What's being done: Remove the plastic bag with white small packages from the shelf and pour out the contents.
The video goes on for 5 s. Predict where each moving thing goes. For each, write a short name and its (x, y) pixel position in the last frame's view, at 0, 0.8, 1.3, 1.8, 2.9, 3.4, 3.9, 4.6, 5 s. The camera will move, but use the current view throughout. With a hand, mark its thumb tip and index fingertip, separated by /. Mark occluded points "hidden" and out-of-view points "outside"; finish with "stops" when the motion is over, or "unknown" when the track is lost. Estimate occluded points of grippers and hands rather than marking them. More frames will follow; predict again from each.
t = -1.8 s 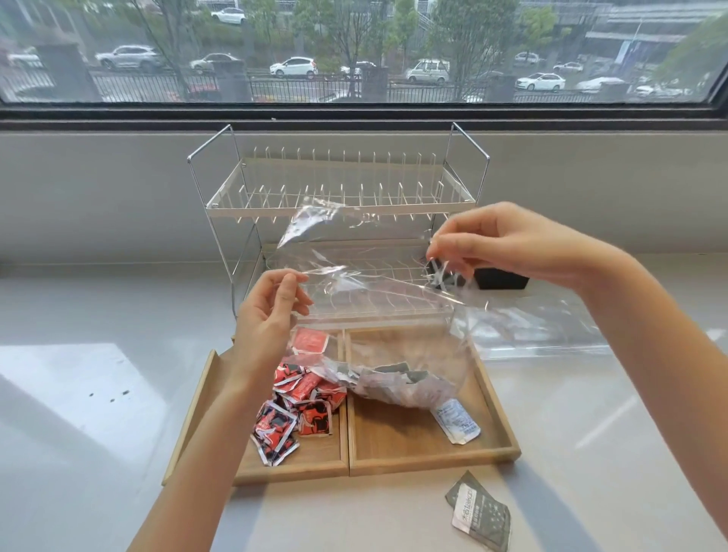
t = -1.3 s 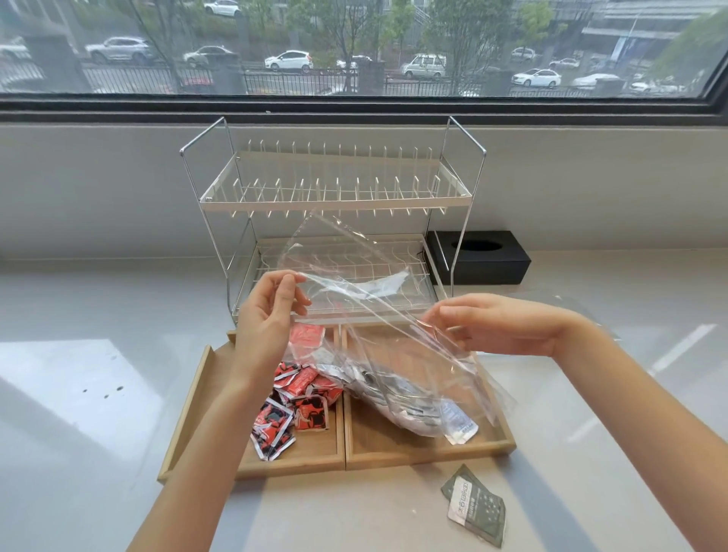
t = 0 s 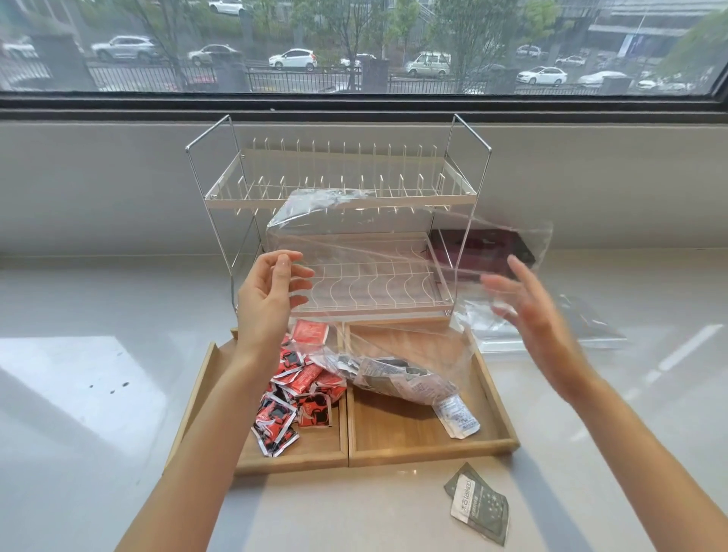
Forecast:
clear plastic bag: (392, 296) (382, 300) (419, 258) (394, 314) (440, 365) (452, 347) (454, 307) (440, 316) (433, 298)
bunch of white and green sachets: (396, 379) (396, 359) (415, 369) (415, 388) (438, 367) (437, 344) (426, 396) (419, 391) (419, 391)
left hand: (285, 254)/(303, 255) (309, 284)/(294, 255) (354, 372)/(358, 348) (373, 392)/(374, 387) (402, 392)/(417, 392) (394, 344)/(407, 347) (401, 293)/(404, 295) (368, 302)/(371, 316) (343, 283)/(352, 281)
right hand: (512, 315)/(496, 261) (418, 371)/(416, 355) (446, 370)/(434, 356) (445, 381)/(450, 367) (501, 355)/(487, 345) (511, 306)/(501, 311) (536, 249)/(538, 262) (541, 268)/(514, 265) (548, 257)/(523, 246)

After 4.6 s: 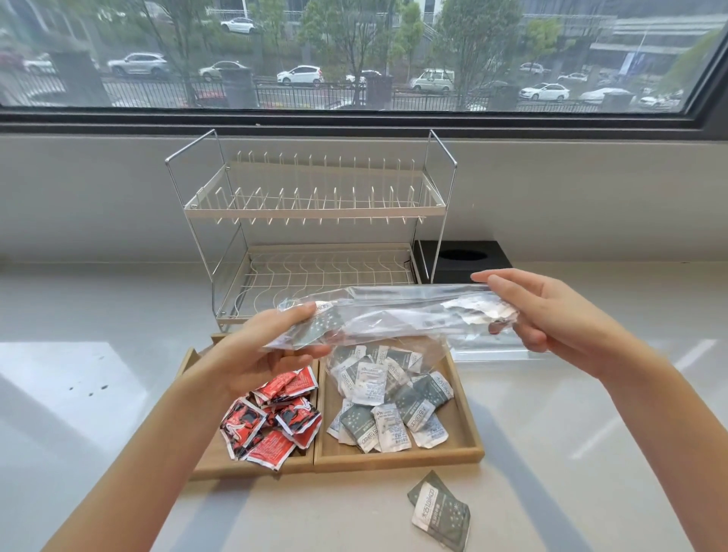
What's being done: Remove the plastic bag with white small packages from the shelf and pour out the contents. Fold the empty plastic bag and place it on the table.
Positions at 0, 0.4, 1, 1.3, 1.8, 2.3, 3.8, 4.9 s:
clear plastic bag: (392, 322) (384, 305) (385, 265) (365, 224) (330, 318) (323, 408) (412, 280) (348, 223)
left hand: (323, 308)/(328, 321) (299, 289)/(311, 287) (274, 235)/(294, 229) (246, 199)/(255, 162) (239, 372)/(246, 354) (247, 435)/(246, 410) (304, 247)/(317, 252) (226, 213)/(230, 169)
right hand: (488, 277)/(465, 274) (492, 266)/(470, 255) (501, 206)/(482, 187) (495, 174)/(478, 126) (431, 367)/(418, 356) (416, 441)/(405, 426) (534, 228)/(519, 224) (458, 193)/(445, 155)

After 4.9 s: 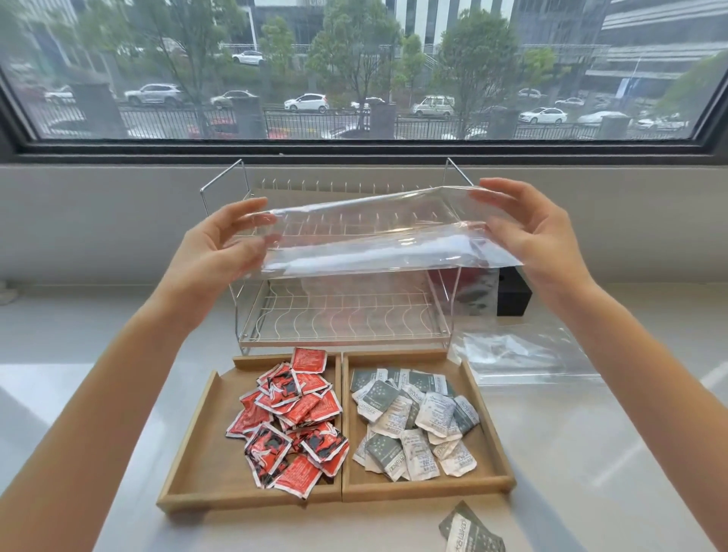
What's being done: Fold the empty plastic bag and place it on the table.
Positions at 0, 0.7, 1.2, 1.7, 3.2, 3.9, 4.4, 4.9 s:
clear plastic bag: (384, 250) (370, 415) (373, 418) (374, 427) (571, 338) (587, 302) (538, 352) (543, 348)
left hand: (268, 241)/(272, 200) (284, 449)/(283, 419) (291, 402)/(301, 421) (296, 419)/(296, 386) (493, 333)/(493, 324) (526, 297)/(514, 297) (503, 364)/(492, 358) (522, 364)/(496, 348)
right hand: (489, 221)/(479, 186) (448, 427)/(439, 413) (451, 423)/(441, 390) (453, 415)/(443, 389) (664, 308)/(666, 309) (654, 308)/(676, 286) (606, 370)/(598, 358) (601, 370)/(599, 343)

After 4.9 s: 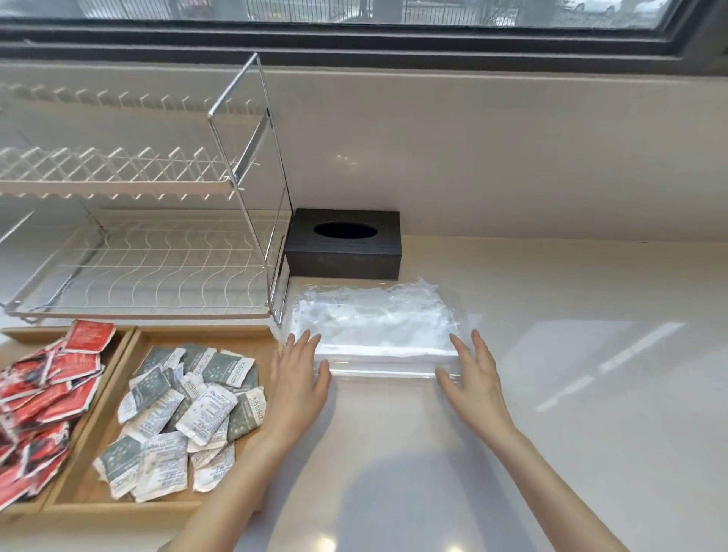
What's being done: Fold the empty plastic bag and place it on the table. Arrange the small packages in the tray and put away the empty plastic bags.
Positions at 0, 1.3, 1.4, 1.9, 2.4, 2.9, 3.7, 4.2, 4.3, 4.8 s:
green sachet with white label: hidden outside outside outside (201, 510) (230, 462) (231, 446) stops
green sachet with white label: hidden (181, 545) (184, 543) outside (130, 529) (171, 447) (183, 429) stops
left hand: (323, 361)/(316, 332) outside/(175, 518) outside/(180, 522) outside (126, 517)/(130, 493) (173, 449)/(168, 388) (203, 437)/(189, 367) (270, 398)/(260, 331) (294, 393)/(288, 328) (334, 367)/(345, 328)
right hand: (436, 367)/(451, 330) outside/(199, 535) outside/(202, 533) outside/(179, 551) (179, 518)/(178, 504) (226, 450)/(237, 404) (197, 439)/(214, 382) (312, 412)/(314, 355) (347, 406)/(345, 351) (432, 362)/(414, 324)

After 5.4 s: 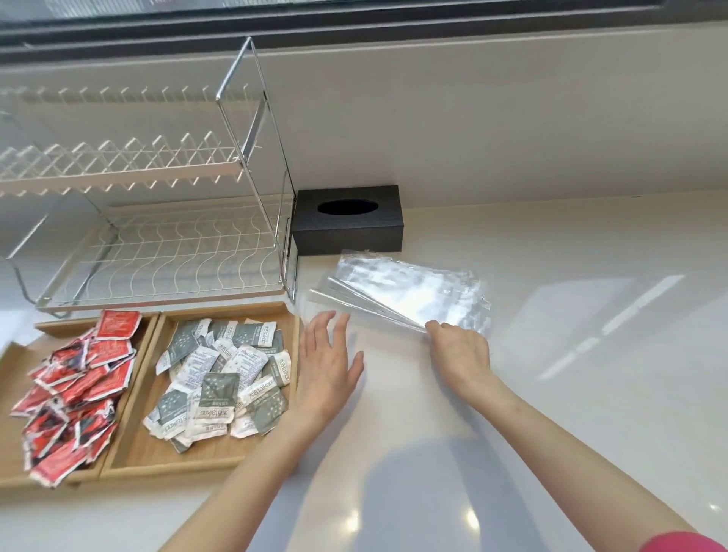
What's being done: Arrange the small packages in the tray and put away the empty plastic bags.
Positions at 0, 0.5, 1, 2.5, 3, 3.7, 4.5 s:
clear plastic bag: (407, 296) (388, 356) (380, 388) outside outside outside outside
folded clear plastic bag: (407, 299) (392, 360) (380, 392) outside outside outside outside
left hand: (361, 350)/(345, 318) (365, 367)/(370, 362) (342, 362)/(362, 349) outside outside outside outside
right hand: (447, 341)/(433, 330) (390, 439)/(380, 418) (424, 364)/(447, 326) outside outside outside outside

